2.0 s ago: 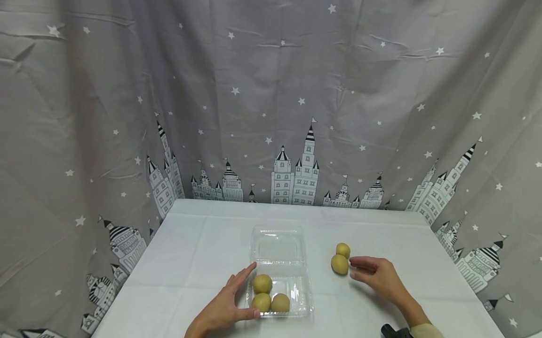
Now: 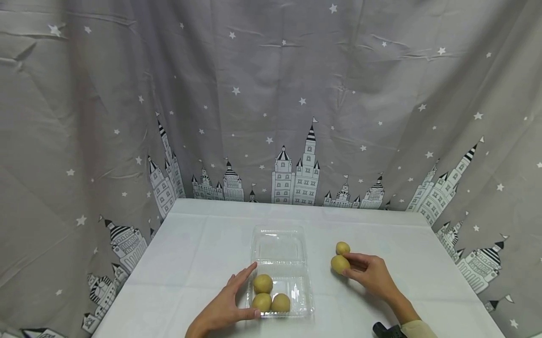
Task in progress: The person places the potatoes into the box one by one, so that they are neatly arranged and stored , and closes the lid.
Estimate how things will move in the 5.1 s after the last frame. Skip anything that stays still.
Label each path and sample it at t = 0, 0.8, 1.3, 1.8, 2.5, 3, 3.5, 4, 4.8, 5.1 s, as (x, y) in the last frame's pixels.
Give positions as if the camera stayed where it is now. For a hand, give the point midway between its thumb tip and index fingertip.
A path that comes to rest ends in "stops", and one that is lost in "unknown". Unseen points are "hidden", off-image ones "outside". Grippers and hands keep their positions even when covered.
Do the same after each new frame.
yellow potato: (340, 265) (333, 263) (328, 264) (318, 265) (303, 269) (296, 272) (290, 276) (287, 278) (284, 282) (283, 283)
right hand: (332, 263) (325, 262) (319, 262) (309, 263) (294, 267) (286, 270) (281, 274) (277, 276) (272, 280) (270, 281)

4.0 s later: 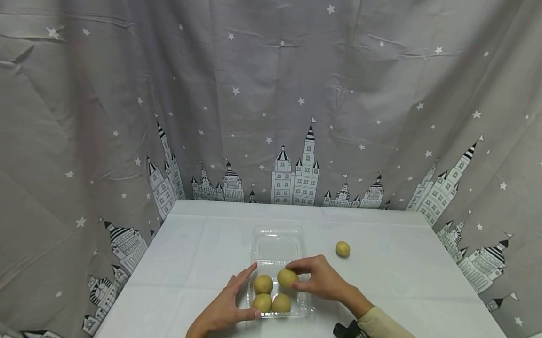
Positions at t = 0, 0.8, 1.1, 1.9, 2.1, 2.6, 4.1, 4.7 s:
right hand: (277, 277) (273, 280) (271, 282) (270, 284) (271, 283) (275, 279) (317, 271) (332, 270)

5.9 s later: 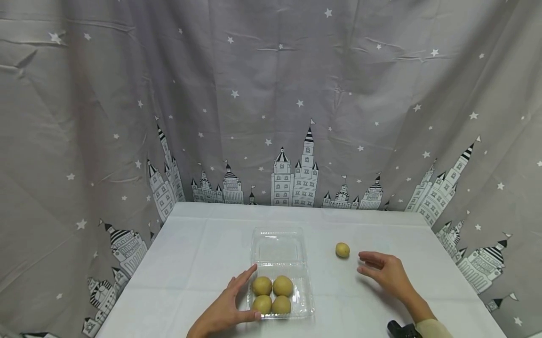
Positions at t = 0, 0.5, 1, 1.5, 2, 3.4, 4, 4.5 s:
small yellow potato: (342, 250) (342, 250) (342, 250) (343, 249) (342, 248) (334, 254) (316, 263) (307, 271)
right hand: (347, 260) (346, 257) (342, 253) (335, 249) (333, 247) (325, 253) (308, 262) (298, 271)

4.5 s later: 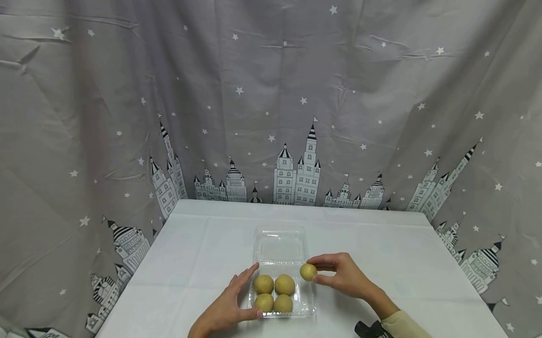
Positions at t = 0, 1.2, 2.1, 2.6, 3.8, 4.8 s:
small yellow potato: (308, 271) (301, 284) (301, 288) (301, 294) stops
right hand: (299, 270) (291, 283) (290, 288) (291, 287) (289, 276) (301, 248)

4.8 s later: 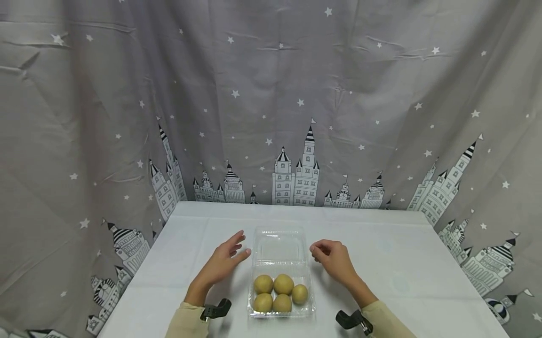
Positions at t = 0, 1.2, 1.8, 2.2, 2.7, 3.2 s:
clear plastic box with hinged lid: (281, 274) (281, 271) (281, 280) (281, 288) stops
left hand: (238, 240) (244, 234) (242, 245) (245, 267) (242, 291) (243, 299)
right hand: (300, 249) (296, 243) (300, 256) (302, 280) (304, 289) (304, 297)

